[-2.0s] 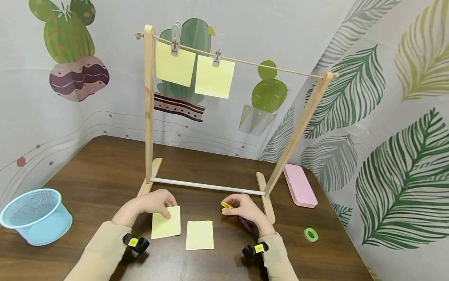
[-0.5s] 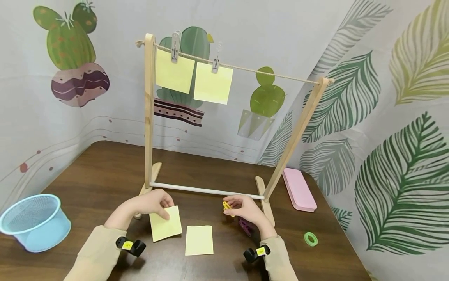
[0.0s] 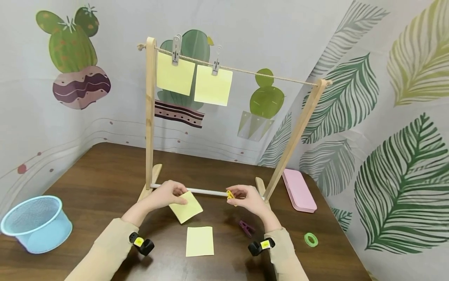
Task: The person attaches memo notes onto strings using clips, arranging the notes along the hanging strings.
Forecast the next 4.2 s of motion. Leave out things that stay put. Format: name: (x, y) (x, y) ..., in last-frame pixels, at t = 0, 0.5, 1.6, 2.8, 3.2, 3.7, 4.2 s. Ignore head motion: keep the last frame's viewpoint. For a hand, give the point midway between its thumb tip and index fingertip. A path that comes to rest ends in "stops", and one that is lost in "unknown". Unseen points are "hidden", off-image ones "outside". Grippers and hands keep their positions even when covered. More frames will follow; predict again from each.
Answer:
yellow memo note: (186, 207) (208, 183) (254, 124) (250, 95) stops
yellow clothespin: (230, 195) (237, 172) (265, 85) (261, 62) (258, 68) (255, 72) (254, 73)
left hand: (188, 200) (208, 178) (252, 116) (244, 85) stops
right hand: (228, 196) (236, 174) (268, 80) (265, 52) (261, 56) (257, 62) (256, 65)

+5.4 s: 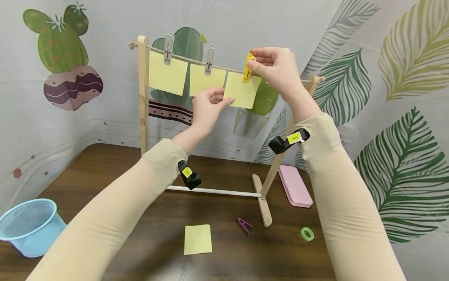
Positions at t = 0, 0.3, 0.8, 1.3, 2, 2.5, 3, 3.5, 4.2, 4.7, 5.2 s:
purple clothespin: (244, 226) (244, 226) (244, 226) (244, 226) (244, 226) (244, 226) (244, 226) (244, 226) (243, 222) (242, 222) (240, 217)
left hand: (231, 94) (231, 94) (227, 92) (222, 102) (217, 140) (210, 164) (212, 182) (211, 198) (207, 226) (202, 232) (203, 226)
right hand: (250, 57) (252, 56) (260, 49) (270, 77) (262, 141) (255, 170) (247, 189) (242, 198) (243, 220) (242, 224) (240, 220)

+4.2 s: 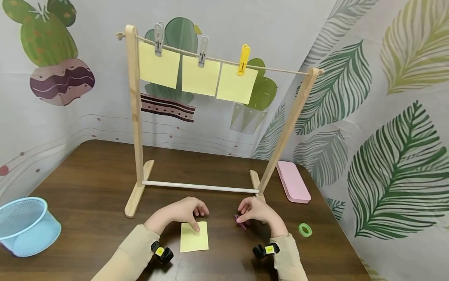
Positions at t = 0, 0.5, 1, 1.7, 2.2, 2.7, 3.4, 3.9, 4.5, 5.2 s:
yellow memo note: (194, 237) (193, 236) (194, 231) (194, 225) (194, 224) stops
purple clothespin: (240, 221) (239, 220) (237, 216) (235, 211) (235, 210) (238, 213) (238, 213) (237, 206) (239, 199) (242, 198)
left hand: (204, 224) (199, 230) (200, 224) (200, 219) (200, 218) (200, 215) (199, 220) stops
right hand: (240, 217) (240, 222) (237, 217) (234, 214) (234, 214) (241, 217) (243, 217) (242, 209) (243, 199) (243, 195)

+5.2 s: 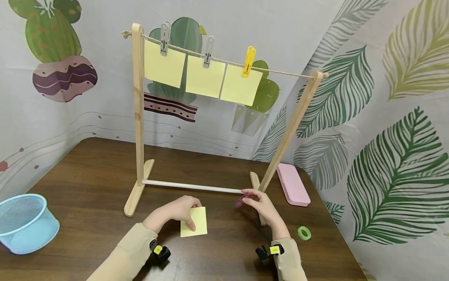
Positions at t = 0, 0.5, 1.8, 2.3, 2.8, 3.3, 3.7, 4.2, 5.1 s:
yellow memo note: (194, 222) (194, 222) (192, 223) (192, 221) (200, 206) (223, 182) (247, 162) (270, 128) (278, 97)
purple clothespin: (243, 200) (241, 200) (241, 199) (240, 197) (244, 187) (255, 163) (267, 135) (287, 90) (294, 62)
left hand: (197, 222) (198, 218) (196, 216) (197, 212) (205, 198) (225, 176) (249, 156) (269, 121) (274, 88)
right hand: (243, 196) (244, 198) (244, 197) (242, 194) (246, 184) (258, 160) (270, 131) (292, 80) (299, 47)

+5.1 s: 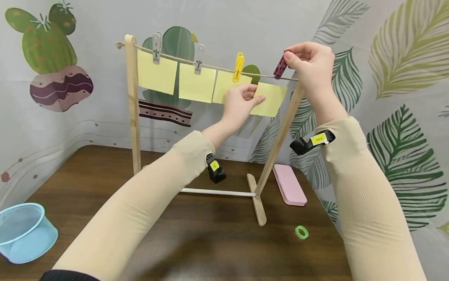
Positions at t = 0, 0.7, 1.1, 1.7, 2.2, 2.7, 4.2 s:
purple clothespin: (281, 66) (276, 74) stops
left hand: (264, 92) (262, 90) (261, 92) (262, 90) (259, 91) (255, 94) (236, 107)
right hand: (286, 52) (277, 60) (276, 62) (275, 63) (275, 61) (276, 60) (283, 70)

